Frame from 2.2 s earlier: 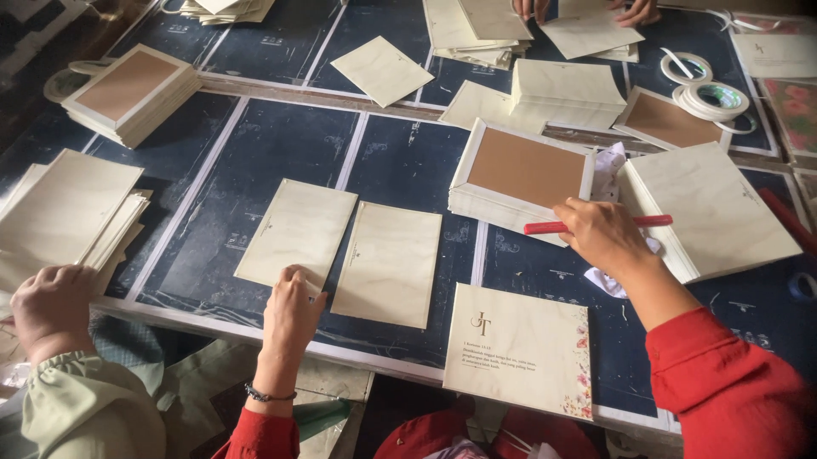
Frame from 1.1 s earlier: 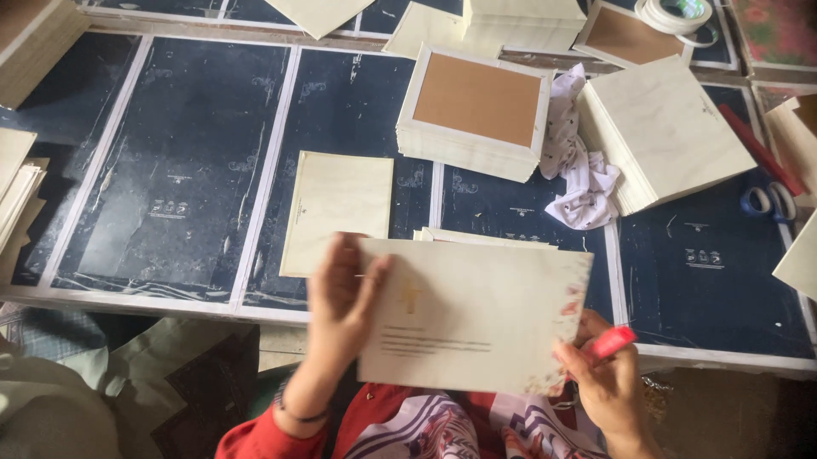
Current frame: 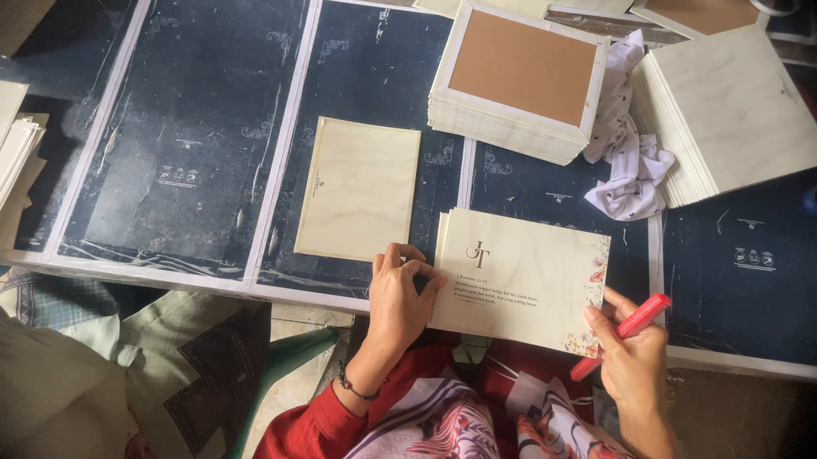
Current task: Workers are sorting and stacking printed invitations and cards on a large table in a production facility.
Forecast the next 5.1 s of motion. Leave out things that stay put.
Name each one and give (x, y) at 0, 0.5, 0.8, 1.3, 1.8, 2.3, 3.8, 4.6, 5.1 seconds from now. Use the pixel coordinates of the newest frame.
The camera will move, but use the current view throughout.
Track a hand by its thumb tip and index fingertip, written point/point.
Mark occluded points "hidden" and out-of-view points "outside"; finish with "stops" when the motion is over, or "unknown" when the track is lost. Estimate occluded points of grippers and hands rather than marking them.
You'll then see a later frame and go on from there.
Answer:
red stick-shaped tool: (620, 337) (620, 331) (616, 331) (616, 338) (565, 278) (586, 262) (632, 345) (661, 355) (644, 355)
cream printed invitation sheet: (521, 280) (555, 268) (559, 266) (542, 271) (521, 297) (521, 297) (521, 297) hidden hidden
cream printed invitation sheet: (360, 190) (360, 190) (360, 190) (360, 190) (360, 190) (360, 190) (338, 188) (564, 286) (538, 286)
brown board with white border: (522, 68) (522, 68) (522, 68) (522, 68) (522, 68) (522, 68) (536, 259) hidden hidden
left hand: (442, 279)/(432, 279) (438, 279)/(432, 277) (434, 282)/(427, 280) (435, 281)/(431, 265) (441, 306)/(447, 277) (399, 276)/(409, 278) (282, 260)/(285, 257) (447, 303)/(453, 301) (445, 301)/(435, 303)
right hand: (589, 313)/(602, 289) (582, 312)/(596, 299) (578, 313)/(592, 300) (574, 315)/(596, 300) (561, 285)/(571, 248) (582, 268)/(598, 240) (594, 317)/(593, 303) (626, 335)/(630, 355) (609, 330)/(608, 344)

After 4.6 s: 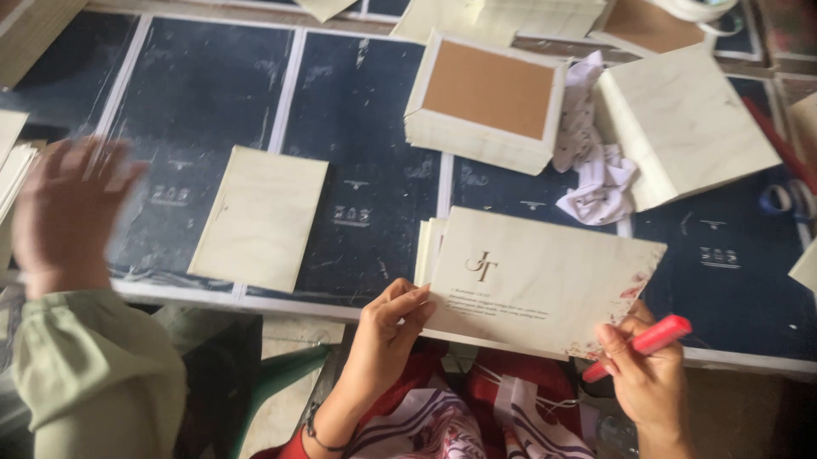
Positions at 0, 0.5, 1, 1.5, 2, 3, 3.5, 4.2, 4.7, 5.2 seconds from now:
red stick-shaped tool: (636, 349) (621, 351) (606, 347) (606, 348) (598, 344) (576, 339) (562, 339) (586, 335) (600, 287) (534, 249)
cream printed invitation sheet: (539, 286) (517, 288) (500, 290) (503, 288) (492, 288) (482, 291) (473, 297) (489, 289) stops
left hand: (429, 305)/(435, 304) (430, 306)/(421, 309) (425, 305)/(419, 310) (427, 305)/(416, 310) (420, 306)/(411, 310) (407, 314)/(398, 315) (402, 316)/(391, 320) (424, 335)/(413, 299) (425, 325)/(421, 281) (426, 313)/(412, 271)
right hand: (603, 332)/(607, 352) (587, 329)/(587, 342) (573, 325)/(581, 311) (573, 329)/(581, 312) (559, 330)/(571, 311) (556, 329)/(559, 303) (546, 335)/(552, 301) (559, 332)/(564, 340) (596, 297)/(599, 272) (539, 258)/(531, 220)

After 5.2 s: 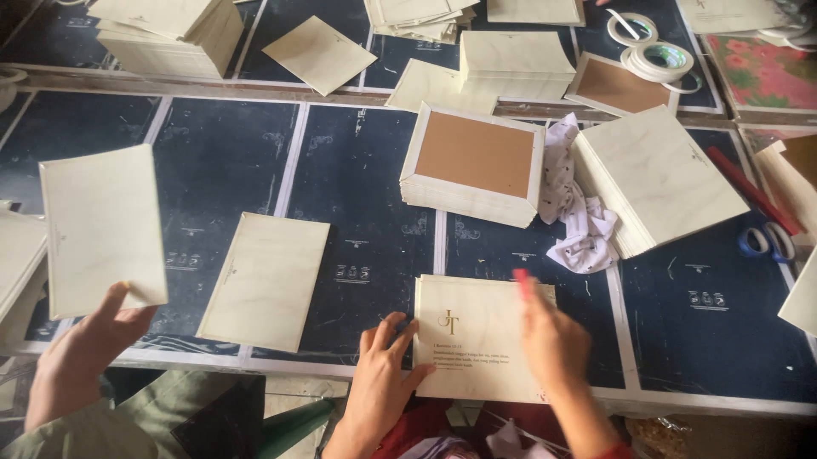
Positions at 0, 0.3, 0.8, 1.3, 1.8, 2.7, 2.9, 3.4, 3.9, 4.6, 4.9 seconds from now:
red stick-shaped tool: (530, 300) (425, 338) (467, 340) (602, 377) (557, 372) (620, 385) (605, 377) (586, 376) (585, 375) (576, 366) (576, 366)
cream printed invitation sheet: (264, 280) (264, 280) (264, 280) (264, 280) (267, 275) (509, 330) (498, 329) (484, 330) stops
brown board with white border: (475, 153) (475, 153) (474, 149) (487, 339) (481, 343) hidden hidden hidden hidden hidden hidden
left hand: (429, 367)/(414, 326) (426, 224)/(420, 205) (427, 166)/(392, 155) (431, 373)/(415, 371) (291, 344)/(283, 335) (424, 333)/(418, 308) (416, 343)/(410, 343) (412, 350)/(408, 352) (413, 351)/(407, 351) (405, 349)/(402, 351) (403, 348)/(402, 353)
right hand: (535, 307)/(524, 272) (441, 355)/(428, 324) (478, 341)/(461, 329) (577, 367)/(574, 346) (515, 411)/(550, 343) (586, 369)/(593, 363) (572, 363)/(582, 367) (556, 358)/(566, 331) (554, 356)/(565, 331) (540, 357)/(552, 349) (539, 356)/(551, 352)

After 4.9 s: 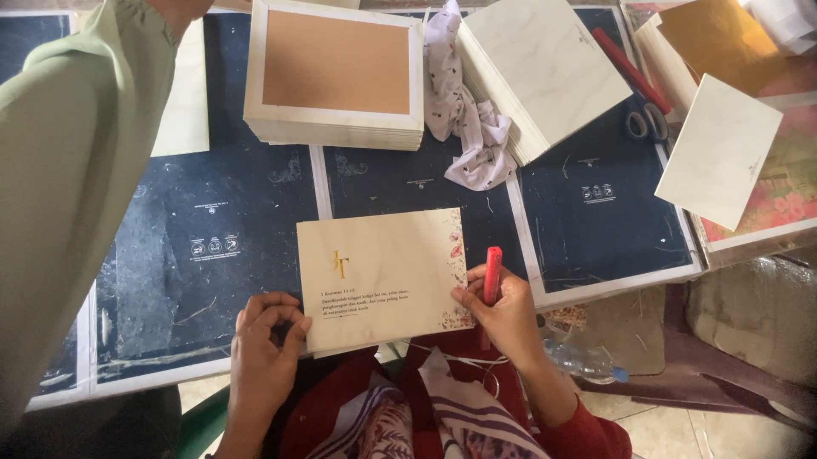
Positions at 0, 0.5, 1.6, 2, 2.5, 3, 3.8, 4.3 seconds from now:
red stick-shaped tool: (490, 293) (487, 288) (466, 289) (482, 288) (391, 257) (395, 243) (461, 256) (465, 282)
left hand: (305, 322)/(306, 326) (302, 323)/(304, 330) (304, 321)/(301, 333) (323, 328)/(306, 299) (332, 336)/(326, 302) (319, 325)/(323, 304) (314, 99)/(236, 68) (310, 89)/(222, 47)
right hand: (454, 292)/(465, 284) (454, 291)/(462, 284) (452, 294)/(453, 282) (461, 293)/(459, 266) (406, 264)/(369, 242) (412, 251)/(388, 218) (467, 264)/(464, 241) (436, 329)/(465, 262)

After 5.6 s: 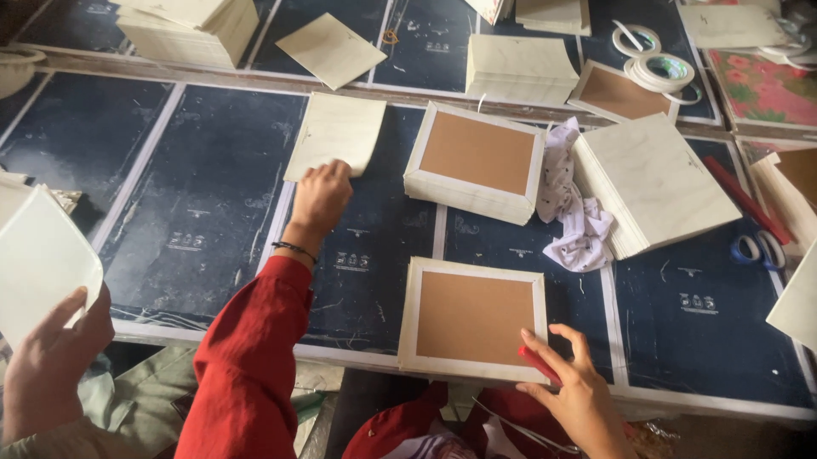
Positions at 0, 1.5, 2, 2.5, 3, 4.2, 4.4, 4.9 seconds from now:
red stick-shaped tool: (543, 367) (574, 373) (573, 374) (573, 368) (568, 370) (548, 350) (545, 349) (568, 357)
cream printed invitation sheet: (336, 136) (479, 321) (479, 321) (473, 321) (468, 320) (464, 323) (463, 326) (471, 317)
left hand: (341, 181)/(343, 179) (414, 331)/(405, 332) (413, 331)/(404, 333) (405, 333)/(398, 335) (400, 332)/(394, 337) (400, 332)/(386, 342) (398, 330)/(386, 341) (398, 344)/(399, 323)
right hand: (523, 387)/(523, 334) (546, 349)/(557, 325) (545, 348)/(555, 324) (540, 352)/(549, 342) (535, 354)/(543, 347) (535, 348)/(533, 328) (533, 349)/(532, 343) (551, 365)/(552, 333)

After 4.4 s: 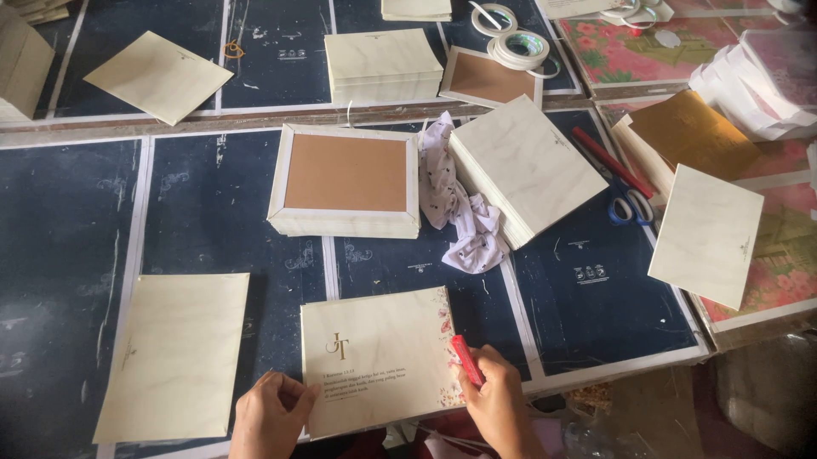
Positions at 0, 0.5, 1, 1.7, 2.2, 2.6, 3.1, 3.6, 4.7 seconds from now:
red stick-shaped tool: (470, 363) (493, 364) (502, 382) (348, 333) (395, 333) (463, 333) (492, 373) (489, 374) (503, 391)
cream printed invitation sheet: (175, 356) (175, 356) (175, 356) (175, 356) (175, 356) (175, 356) (175, 356) (164, 353) (398, 358)
brown board with white border: (346, 173) (346, 173) (346, 173) (346, 173) (353, 174) (354, 164) (394, 365) (395, 354) hidden
left hand: (314, 386)/(303, 402) (308, 414)/(306, 386) (315, 414)/(307, 375) (303, 381)/(310, 362) (338, 204)/(273, 179) (296, 176)/(276, 170) (329, 409)/(319, 414) (179, 415)/(184, 406) (318, 402)/(310, 407)
right hand: (458, 367)/(457, 360) (478, 380)/(475, 342) (480, 351)/(481, 325) (345, 340)/(338, 307) (406, 339)/(395, 311) (466, 344)/(467, 316) (465, 388)/(473, 366) (458, 403)/(477, 356) (473, 375)/(478, 340)

